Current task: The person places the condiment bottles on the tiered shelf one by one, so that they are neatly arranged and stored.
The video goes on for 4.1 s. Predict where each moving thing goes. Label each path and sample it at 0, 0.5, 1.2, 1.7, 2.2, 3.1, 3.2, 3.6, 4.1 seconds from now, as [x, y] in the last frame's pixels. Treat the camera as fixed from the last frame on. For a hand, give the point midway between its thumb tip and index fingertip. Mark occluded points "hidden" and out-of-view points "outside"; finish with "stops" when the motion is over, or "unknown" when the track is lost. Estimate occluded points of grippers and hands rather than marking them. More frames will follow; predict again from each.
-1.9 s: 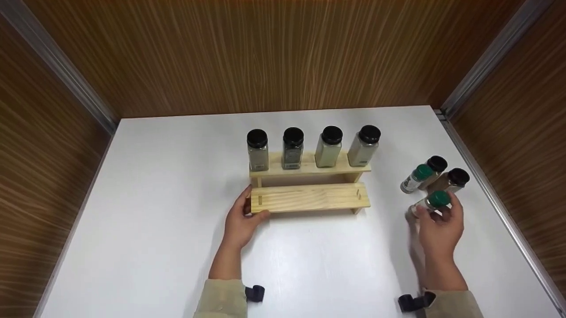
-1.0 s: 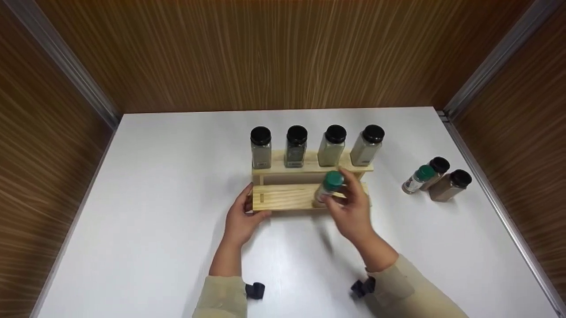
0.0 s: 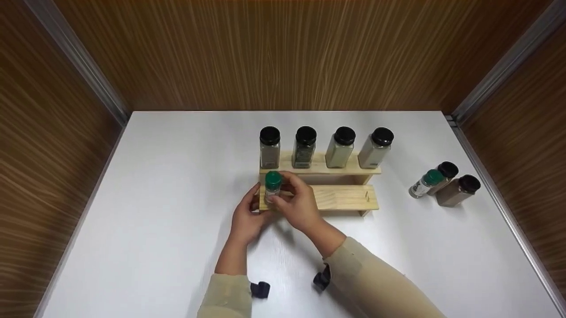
small green-capped spice bottle: [425, 184] [425, 184] [425, 184] [425, 184] [428, 183] [422, 190] [422, 190] [421, 191] [418, 193]
right hand: [276, 183] [277, 186] [400, 171] [434, 171] [428, 173] [427, 179] [426, 180] [427, 181] [425, 186]

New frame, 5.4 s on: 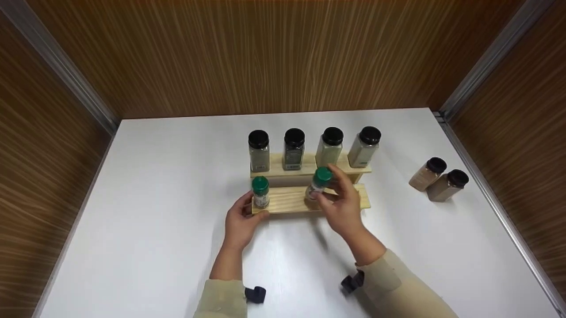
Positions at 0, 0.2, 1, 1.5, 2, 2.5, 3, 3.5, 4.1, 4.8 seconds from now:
small green-capped spice bottle: [318, 184] [304, 186] [293, 189] stops
black-capped jar of dark brown spice: [447, 185] [447, 185] [447, 185] [447, 185] [447, 185] [447, 185] [448, 183] [444, 187] [439, 190] [405, 186]
right hand: [325, 178] [310, 180] [298, 184] [346, 185] [438, 169] [460, 174] [455, 177] [451, 182] [445, 184] [417, 181]

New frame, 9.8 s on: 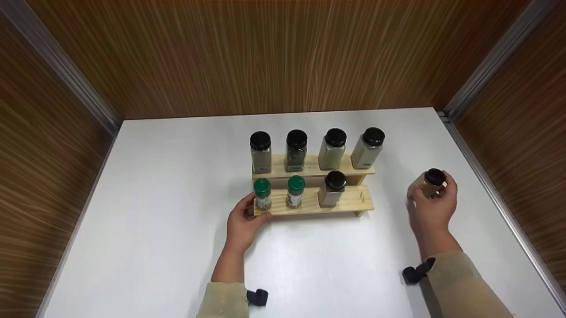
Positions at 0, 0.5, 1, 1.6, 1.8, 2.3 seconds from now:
black-capped jar of light brown spice: [426, 185] [413, 187] [395, 188] [374, 188] [370, 188] [369, 188]
right hand: [433, 177] [420, 181] [401, 183] [379, 181] stops

